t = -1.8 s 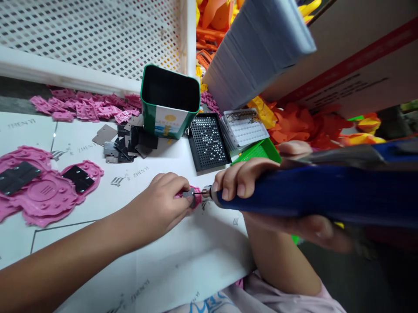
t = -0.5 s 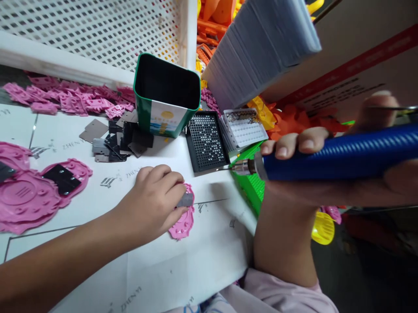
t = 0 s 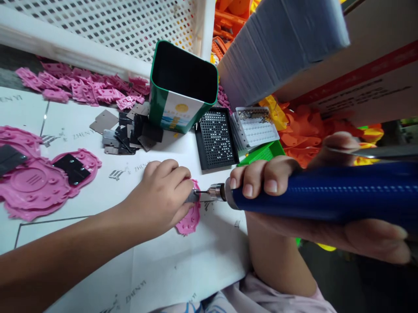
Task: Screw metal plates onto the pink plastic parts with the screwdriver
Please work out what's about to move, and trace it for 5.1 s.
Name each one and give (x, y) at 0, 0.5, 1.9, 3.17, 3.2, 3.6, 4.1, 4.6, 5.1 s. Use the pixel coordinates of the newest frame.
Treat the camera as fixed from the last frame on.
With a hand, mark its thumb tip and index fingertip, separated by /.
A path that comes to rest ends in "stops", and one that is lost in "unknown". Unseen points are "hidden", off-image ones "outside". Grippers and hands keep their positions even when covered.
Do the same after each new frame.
blue electric screwdriver: (320, 191) (311, 201) (363, 139) (351, 207) (350, 209) (312, 211) (306, 214) (309, 241) (361, 143)

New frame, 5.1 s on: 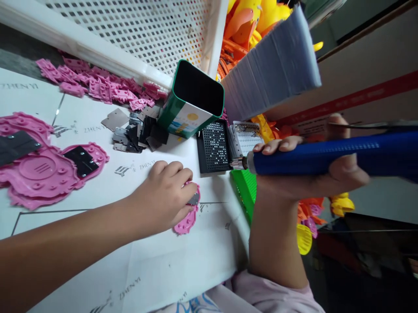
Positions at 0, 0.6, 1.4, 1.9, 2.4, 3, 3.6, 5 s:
blue electric screwdriver: (330, 157) (326, 152) (333, 150) (322, 195) (298, 208) hidden outside outside
pink plastic part with metal plate: (187, 210) (186, 209) (186, 210) (185, 211) (183, 212) (184, 217) hidden (358, 284)
left hand: (188, 202)/(188, 194) (186, 202)/(191, 191) (186, 202)/(189, 191) (188, 202)/(189, 188) (182, 197)/(186, 190) (185, 196)/(185, 188) (179, 189)/(184, 175) (216, 174)/(218, 156)
right hand: (346, 154)/(338, 120) (330, 152)/(318, 120) (324, 148)/(322, 118) (394, 221)/(351, 155) (350, 251)/(300, 175) unknown

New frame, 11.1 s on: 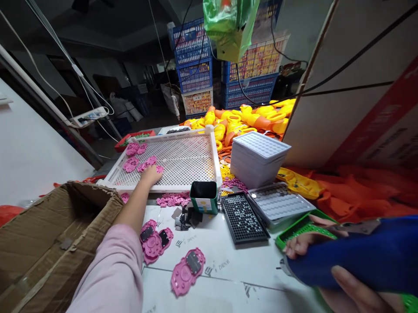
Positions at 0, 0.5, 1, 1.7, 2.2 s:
blue electric screwdriver: hidden (373, 257) outside outside outside
left hand: (161, 172)/(157, 168) (185, 182)/(180, 171) (247, 298)/(252, 274) outside outside

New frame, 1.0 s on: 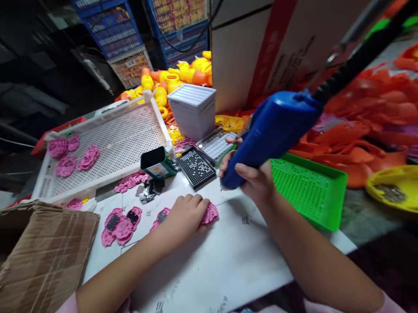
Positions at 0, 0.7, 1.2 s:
blue electric screwdriver: (269, 132) (278, 122) (271, 136)
left hand: (207, 223)/(207, 206) (211, 258)/(216, 229) (242, 301)/(226, 263)
right hand: (231, 163)/(227, 152) (233, 162)/(235, 162) (238, 166)/(230, 147)

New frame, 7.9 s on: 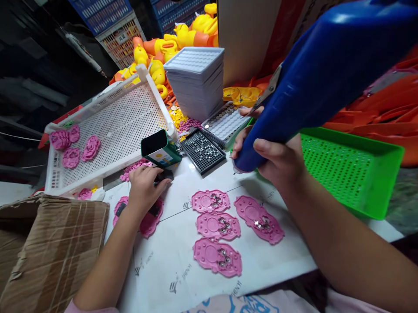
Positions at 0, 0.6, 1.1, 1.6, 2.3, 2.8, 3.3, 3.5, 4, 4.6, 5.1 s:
blue electric screwdriver: (317, 78) (319, 86) (304, 106) (273, 124) hidden hidden (256, 136) (244, 139) (241, 141) (236, 139) (227, 88)
pink plastic part: (210, 202) (210, 202) (210, 202) (217, 201) (219, 203) (219, 203) (220, 202) (220, 202) (219, 203) (219, 202) (217, 198)
left hand: (168, 177)/(162, 173) (222, 206)/(215, 188) (207, 200)/(222, 197) (218, 206)/(221, 196) (215, 204)/(221, 197) (216, 204)/(221, 198) (218, 204)/(221, 198) (218, 203)/(221, 199) (216, 203)/(219, 200) (215, 202)/(218, 200) (211, 197)/(216, 198)
right hand: (252, 141)/(249, 136) (256, 139)/(248, 125) (252, 141)/(253, 138) (255, 135)/(251, 139) unknown

